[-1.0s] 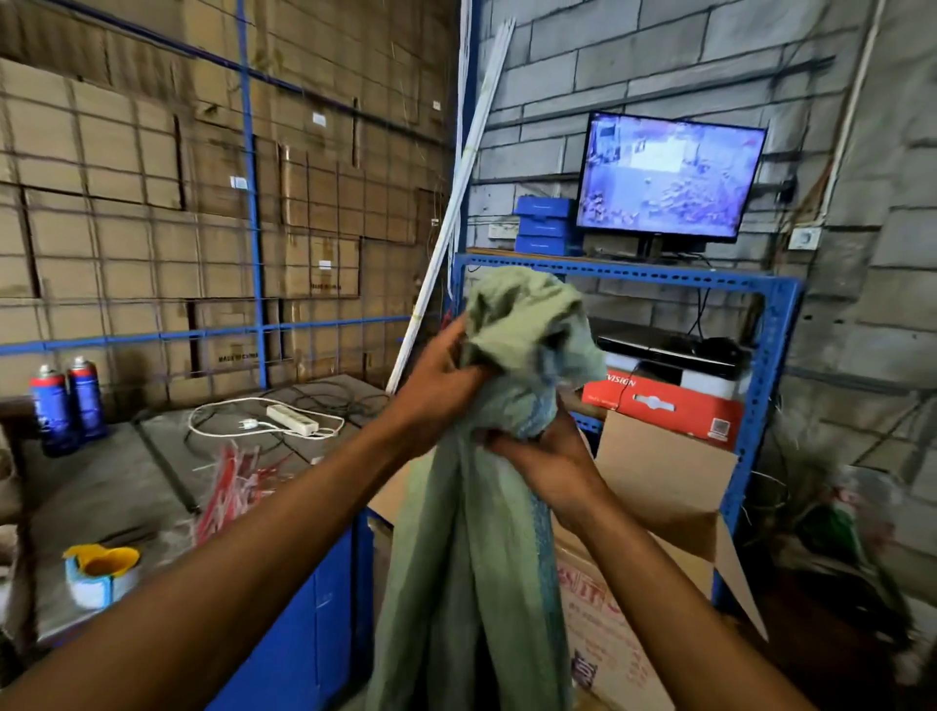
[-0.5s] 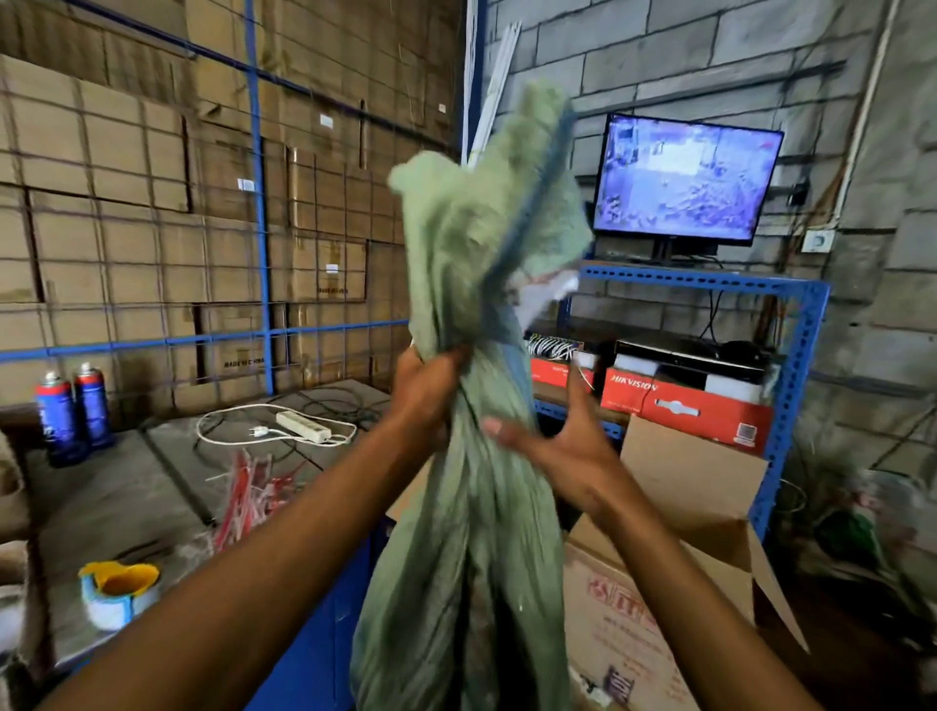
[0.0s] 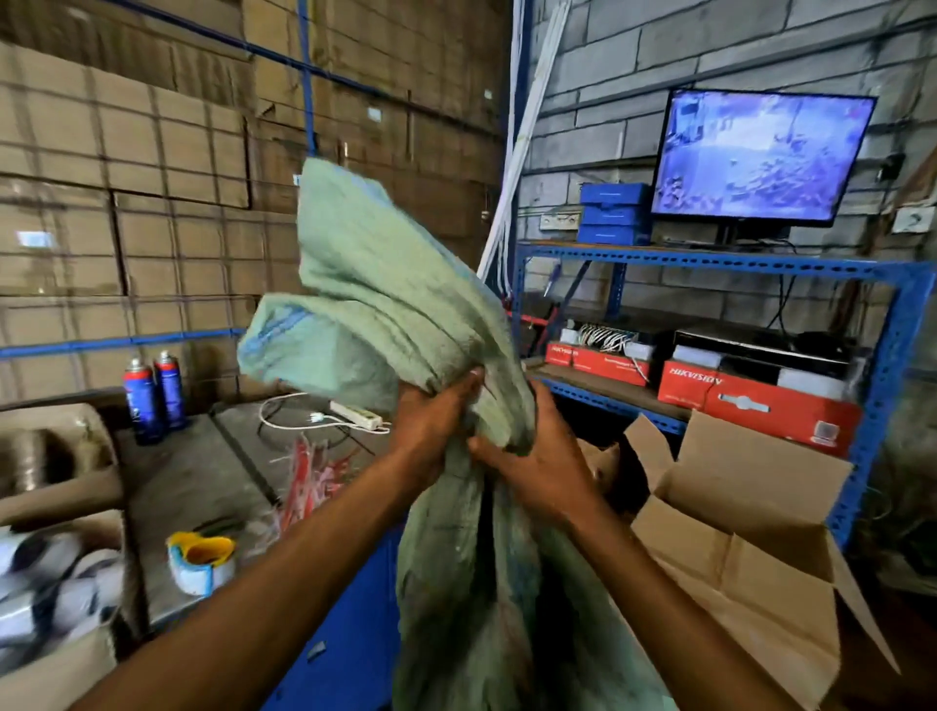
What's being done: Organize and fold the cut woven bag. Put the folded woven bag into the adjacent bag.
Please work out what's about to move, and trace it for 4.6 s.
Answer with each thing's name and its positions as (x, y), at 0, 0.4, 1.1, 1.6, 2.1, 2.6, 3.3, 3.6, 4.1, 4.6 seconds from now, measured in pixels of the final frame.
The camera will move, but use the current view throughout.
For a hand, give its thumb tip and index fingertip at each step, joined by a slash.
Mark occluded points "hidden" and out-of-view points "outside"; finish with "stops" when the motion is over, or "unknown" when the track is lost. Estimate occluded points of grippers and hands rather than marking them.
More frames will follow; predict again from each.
green woven bag: (461, 418) (438, 505) (293, 569) outside hidden hidden outside stops
left hand: (482, 368)/(465, 358) (425, 419)/(411, 439) (313, 501)/(335, 494) unknown
right hand: (461, 448)/(510, 373) (493, 410)/(504, 386) (317, 670)/(344, 535) outside unknown

